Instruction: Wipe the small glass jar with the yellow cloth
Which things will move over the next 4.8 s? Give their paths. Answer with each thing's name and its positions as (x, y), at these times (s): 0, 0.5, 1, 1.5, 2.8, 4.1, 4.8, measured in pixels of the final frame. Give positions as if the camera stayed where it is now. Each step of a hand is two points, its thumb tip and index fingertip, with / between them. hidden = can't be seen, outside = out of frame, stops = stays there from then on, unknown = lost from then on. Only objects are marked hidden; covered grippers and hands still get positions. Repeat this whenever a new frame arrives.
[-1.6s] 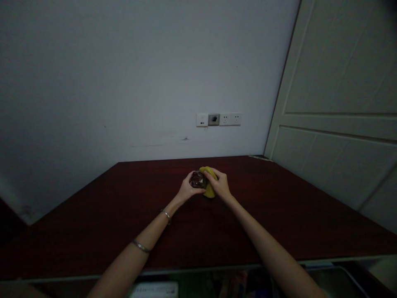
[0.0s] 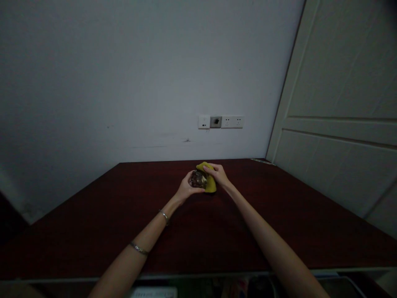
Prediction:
yellow cloth: (209, 178) (207, 178) (205, 175) (197, 176) (200, 175) (207, 179) (207, 183)
right hand: (203, 168)/(200, 167) (203, 169)/(200, 166) (201, 174)/(197, 166) (199, 182)/(191, 173) (201, 179)/(195, 168) (203, 173)/(200, 169) (205, 176)/(202, 169)

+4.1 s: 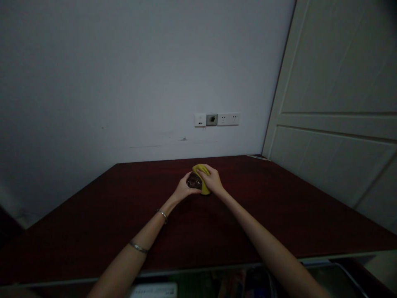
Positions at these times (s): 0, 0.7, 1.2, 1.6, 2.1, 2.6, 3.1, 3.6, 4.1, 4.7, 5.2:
left hand: (201, 191)/(197, 172) (199, 184)/(197, 174) (198, 182)/(197, 176) (201, 184)/(199, 175) (199, 182)/(199, 176) (197, 180)/(195, 175) (196, 180)/(196, 175) (197, 180)/(197, 177) (199, 182)/(198, 177) (201, 184)/(199, 178) (201, 185)/(199, 177)
right hand: (199, 171)/(197, 167) (202, 174)/(199, 167) (201, 176)/(197, 169) (203, 172)/(202, 167) (204, 172)/(202, 168) (203, 181)/(195, 173) (203, 180)/(195, 172) (204, 179)/(196, 171) stops

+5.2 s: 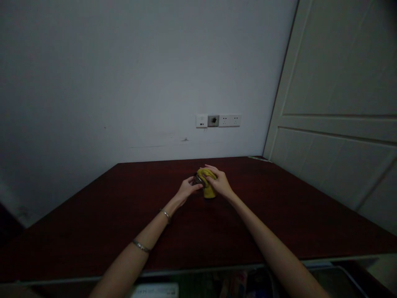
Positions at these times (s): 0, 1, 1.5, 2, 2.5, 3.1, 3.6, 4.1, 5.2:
yellow cloth: (207, 181) (206, 181) (214, 174) (206, 176) (206, 179) (207, 180) (207, 178) (206, 178) (204, 175)
left hand: (203, 185)/(201, 178) (201, 181)/(199, 175) (202, 182)/(203, 178) (196, 177)/(200, 180) (198, 182)/(202, 185) (203, 189)/(200, 176) (203, 190)/(199, 175) stops
right hand: (207, 177)/(201, 169) (204, 177)/(202, 170) (214, 165)/(215, 160) (198, 188)/(202, 164) (198, 185)/(203, 165) (200, 182)/(201, 169) (202, 179)/(198, 171) (202, 180)/(196, 171) (201, 175)/(194, 169)

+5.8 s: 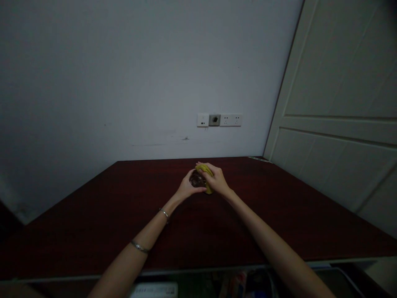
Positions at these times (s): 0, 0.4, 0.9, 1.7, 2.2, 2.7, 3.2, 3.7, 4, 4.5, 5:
yellow cloth: (205, 173) (201, 173) (205, 176) (209, 179) (205, 179) (206, 180) (204, 180) (205, 180) (205, 179) (208, 180) (206, 183)
left hand: (206, 189)/(200, 169) (206, 188)/(200, 170) (204, 184)/(199, 170) (204, 185)/(200, 172) (202, 182)/(199, 171) (203, 183)/(199, 173) (202, 182)/(200, 173) (202, 183)/(199, 173) (202, 182)/(200, 174) (206, 188)/(201, 175) (204, 183)/(200, 175)
right hand: (203, 171)/(197, 165) (202, 176)/(193, 169) (202, 174)/(199, 166) (205, 168)/(202, 165) (203, 171)/(200, 164) (204, 177)/(198, 168) (204, 180)/(197, 171) (201, 170)/(197, 165) stops

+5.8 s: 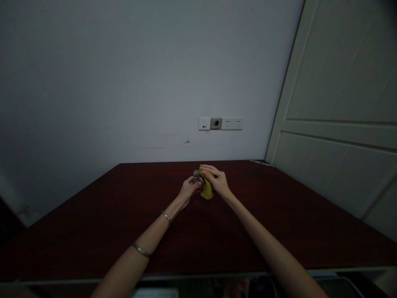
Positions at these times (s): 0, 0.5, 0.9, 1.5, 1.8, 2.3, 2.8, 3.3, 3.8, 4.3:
yellow cloth: (207, 186) (206, 185) (208, 184) (199, 175) (199, 174) (210, 185) (207, 183) (210, 182) (207, 186) (206, 185)
left hand: (202, 183)/(201, 177) (202, 182)/(201, 177) (205, 184)/(201, 176) (205, 187)/(202, 178) (206, 187)/(203, 179) (207, 187)/(204, 180) (201, 178)/(204, 181) (202, 182)/(205, 184) (205, 193)/(200, 174) (204, 190)/(199, 178)
right hand: (204, 172)/(200, 169) (206, 173)/(202, 169) (203, 174)/(199, 170) (197, 181)/(191, 179) (197, 179)/(192, 178) (207, 170)/(201, 167) (199, 193)/(204, 167) (202, 185)/(207, 165) (200, 183)/(203, 170) (200, 183)/(204, 168)

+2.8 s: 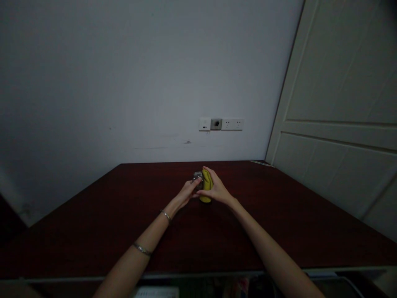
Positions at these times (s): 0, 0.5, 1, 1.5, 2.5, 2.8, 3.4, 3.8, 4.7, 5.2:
left hand: (200, 179)/(204, 181) (201, 182)/(205, 184) (204, 194)/(200, 175) (204, 191)/(199, 179) (205, 190)/(200, 179) (206, 193)/(202, 179) (205, 191)/(200, 179) (207, 194)/(202, 179) stops
right hand: (199, 193)/(204, 167) (202, 185)/(207, 166) (200, 184)/(202, 170) (199, 184)/(204, 168) (202, 184)/(197, 176) (205, 177)/(200, 173) (203, 181)/(199, 174) (205, 178)/(201, 173) (202, 182)/(198, 177) (201, 182)/(197, 178)

